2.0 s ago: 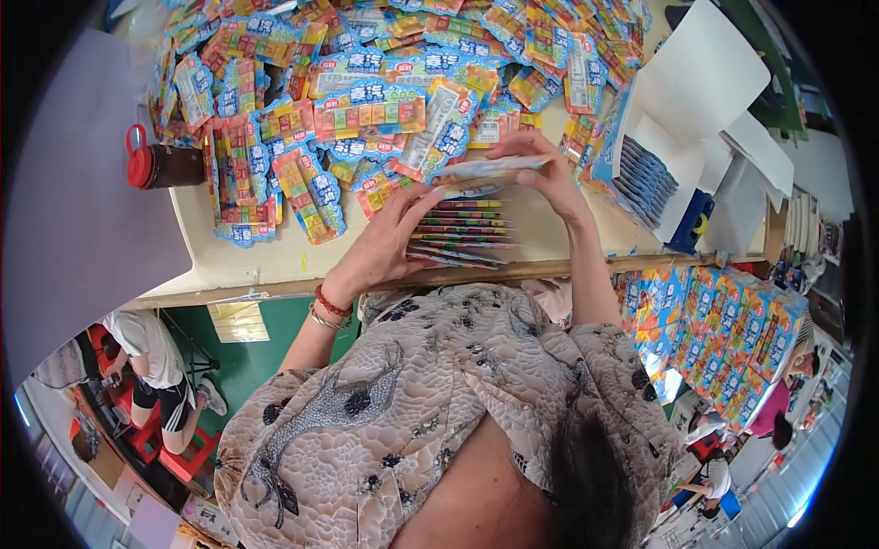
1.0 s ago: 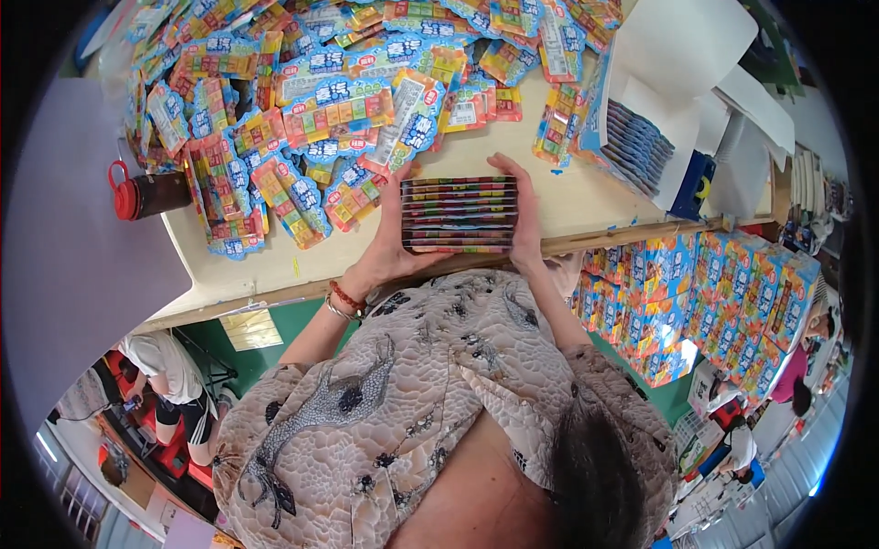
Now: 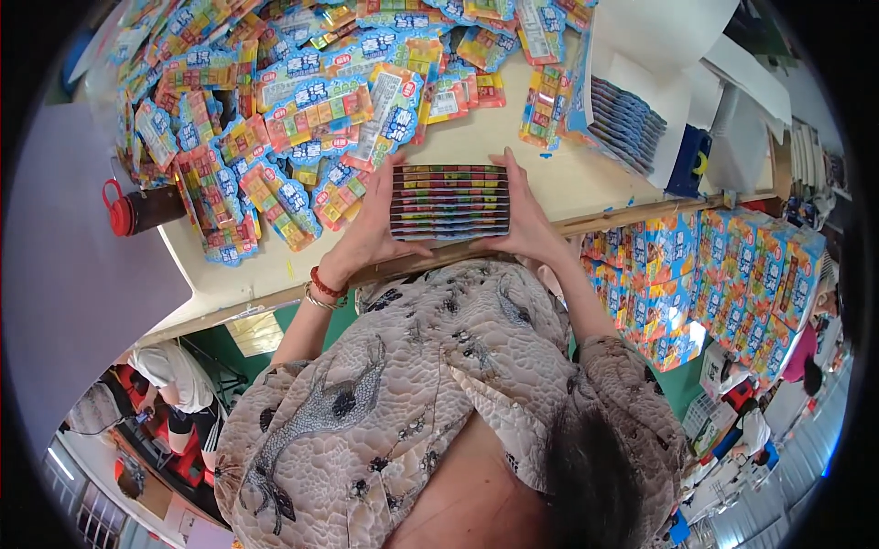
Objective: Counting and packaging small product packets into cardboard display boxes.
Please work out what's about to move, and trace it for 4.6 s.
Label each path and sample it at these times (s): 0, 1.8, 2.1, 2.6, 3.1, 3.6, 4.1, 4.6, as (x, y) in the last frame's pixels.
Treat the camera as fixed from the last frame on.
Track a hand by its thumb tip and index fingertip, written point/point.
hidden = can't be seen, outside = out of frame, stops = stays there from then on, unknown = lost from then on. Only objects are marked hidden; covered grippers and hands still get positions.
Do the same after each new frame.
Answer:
stack of colorful candy packets: (449, 202) (450, 200) (449, 200) (450, 199) (450, 199) (450, 196) (447, 204) (516, 183)
left hand: (429, 242)/(393, 156) (432, 240)/(393, 152) (432, 240)/(393, 151) (432, 240)/(388, 152) (431, 244)/(392, 153) (431, 237)/(395, 151) (427, 242)/(396, 163) (466, 200)/(495, 129)
right hand: (475, 243)/(507, 147) (508, 206)/(501, 155) (505, 200)/(498, 159) (507, 185)/(504, 153) (509, 186)/(508, 154) (506, 188)/(508, 154) (489, 241)/(475, 157) (557, 218)/(566, 148)

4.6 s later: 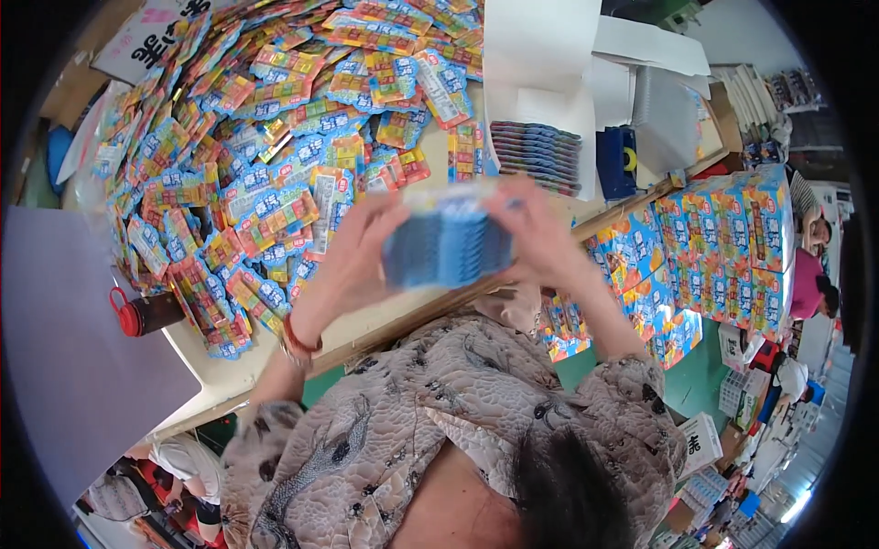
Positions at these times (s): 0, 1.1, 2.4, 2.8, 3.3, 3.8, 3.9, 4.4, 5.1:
stack of colorful candy packets: (446, 244) (527, 97) hidden hidden hidden hidden hidden hidden hidden
blue printed display box with white interior: (540, 137) (540, 137) (454, 196) (447, 197) (450, 201) (453, 210) (456, 211) (457, 205) (452, 202)
left hand: (409, 270)/(409, 205) (499, 120)/(516, 59) (388, 188)/(401, 150) (389, 203)/(373, 164) (400, 211)/(374, 172) (397, 241)/(393, 204) (402, 244)/(403, 207) (420, 254)/(410, 217) (468, 278)/(459, 231)
right hand: (500, 264)/(482, 200) (532, 119)/(551, 73) (516, 194)/(532, 179) (475, 125)/(467, 113) (459, 132)/(458, 132) (439, 138)/(420, 130) (446, 141)/(427, 132) (422, 159)/(414, 149) (527, 210)/(526, 198)

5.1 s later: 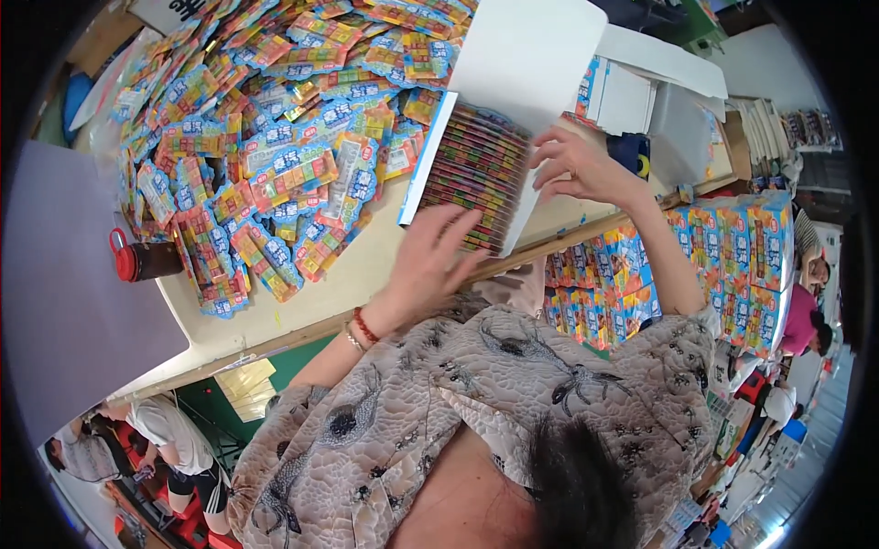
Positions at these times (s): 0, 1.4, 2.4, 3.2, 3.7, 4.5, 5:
blue printed display box with white interior: (474, 176) (469, 179) (471, 184) (475, 180) (470, 181) (469, 176) (493, 169)
left hand: (480, 254)/(478, 205) (444, 122)/(442, 91) (421, 204)/(430, 170) (405, 232)/(418, 201) (405, 238)/(417, 214) (434, 244)/(464, 237) (467, 237)/(497, 228)
right hand: (543, 196)/(542, 186) (526, 132)/(522, 129) (507, 247)/(507, 204) (502, 253)/(508, 218) (493, 265)/(496, 244) (483, 255)/(488, 241) (645, 182)/(640, 186)

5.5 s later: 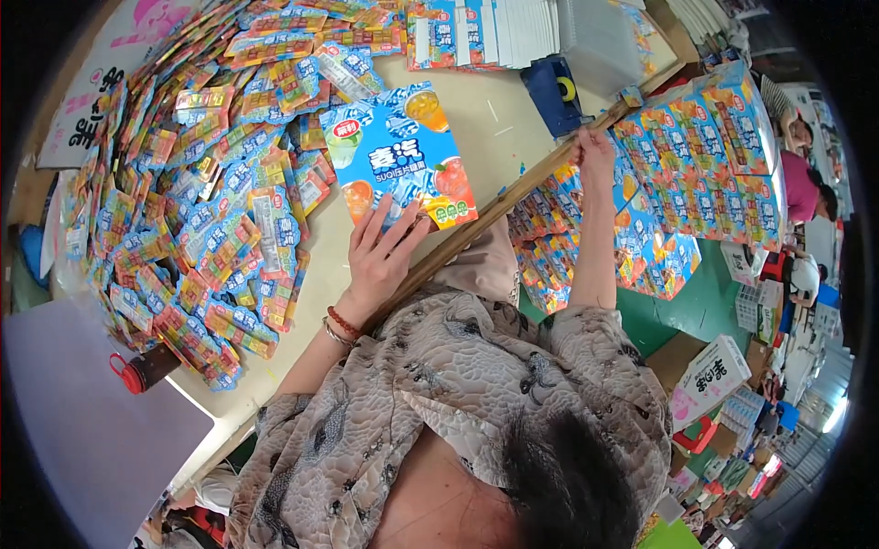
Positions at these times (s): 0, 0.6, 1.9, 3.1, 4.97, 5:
blue printed display box with white interior: (398, 162) (398, 157) (395, 163) (394, 160) (562, 284) (563, 286)
left hand: (401, 237)/(425, 219) (417, 234)/(425, 205) (431, 231)/(427, 215) (383, 218)/(353, 182) (462, 290)/(469, 274) (469, 290)/(476, 274)
right hand: (578, 129)/(575, 135) (446, 217)/(446, 226) (444, 240)/(450, 228) (439, 134)/(438, 143) (556, 303)/(570, 304) (554, 306)/(566, 305)

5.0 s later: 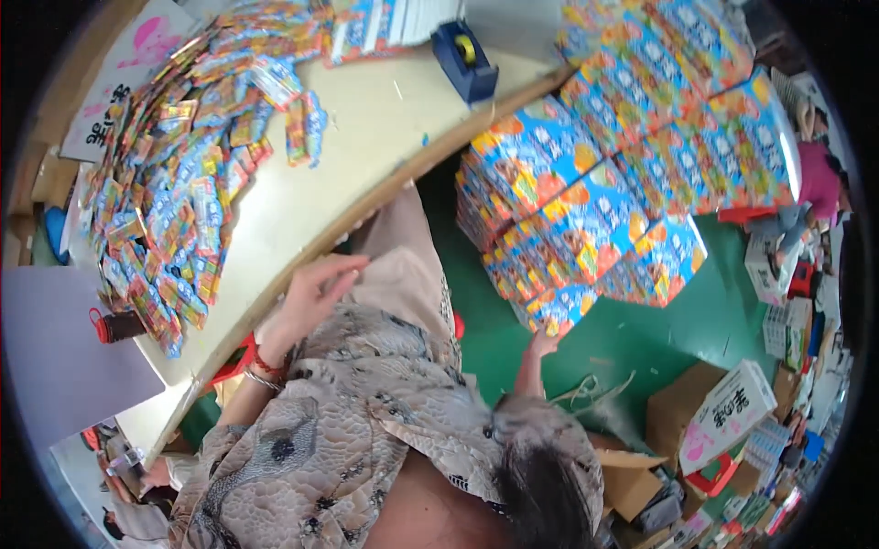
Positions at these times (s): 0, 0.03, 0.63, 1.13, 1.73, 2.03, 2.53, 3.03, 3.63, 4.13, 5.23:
blue printed display box with white interior: hidden hidden outside (406, 3) (265, 77) (300, 86) (372, 112) (345, 121) (371, 126) (378, 133) (353, 128)
left hand: (364, 268)/(375, 252) (370, 269)/(381, 253) (342, 240)/(352, 221) (305, 176)/(311, 155) (283, 88)/(283, 103) (295, 116)/(269, 107) (291, 154)/(298, 113) (348, 164)/(335, 144) (370, 154)/(357, 148) (370, 178)/(360, 172) (249, 227)/(239, 205)
right hand: (547, 329)/(564, 332) (543, 333)/(558, 332) (385, 53)/(406, 40) (410, 39)/(426, 31) (299, 148)/(293, 133) (333, 103)/(342, 57) (457, 73)/(464, 58) (378, 101)/(353, 90) (390, 124)/(390, 110) (368, 136)/(385, 111) (557, 34)/(563, 31)

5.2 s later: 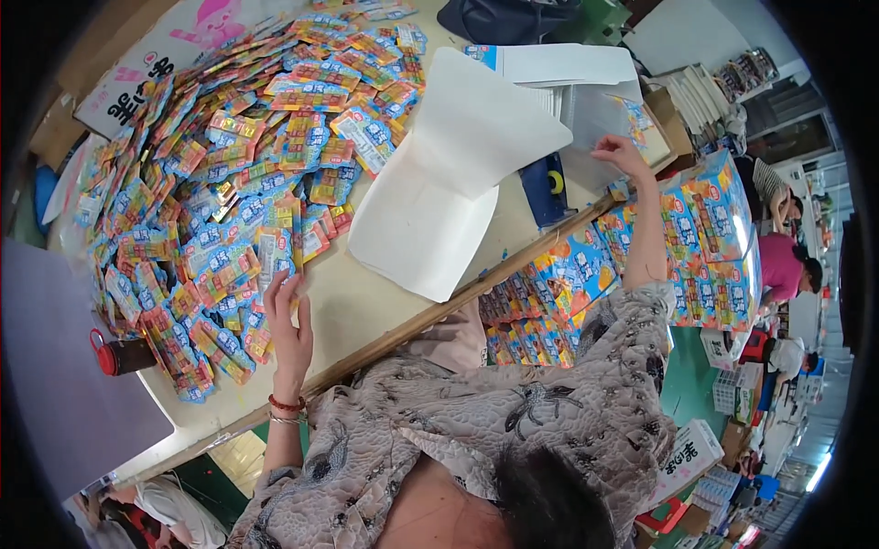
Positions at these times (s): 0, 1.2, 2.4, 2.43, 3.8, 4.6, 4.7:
blue printed display box with white interior: (426, 226) (426, 226) (437, 226) (436, 226) (462, 192) (429, 205) (429, 205)
clear plastic tray insert: hidden (652, 88) (444, 216) (441, 221) (464, 206) hidden hidden
candy packet with blue edge and white back: (365, 139) (365, 139) (365, 139) (365, 139) (327, 127) (292, 157) (292, 157)
left hand: (310, 303)/(302, 280) (333, 310)/(320, 284) (412, 284)/(405, 273) (409, 286)/(404, 276) (347, 185)/(357, 159) (235, 314)/(190, 286) (254, 323)/(202, 287)
right hand: (592, 154)/(596, 150) (671, 94)/(673, 92) (440, 188)/(439, 164) (441, 191)/(443, 162) (510, 189)/(511, 158) (319, 258)/(323, 218) (308, 261)/(310, 209)

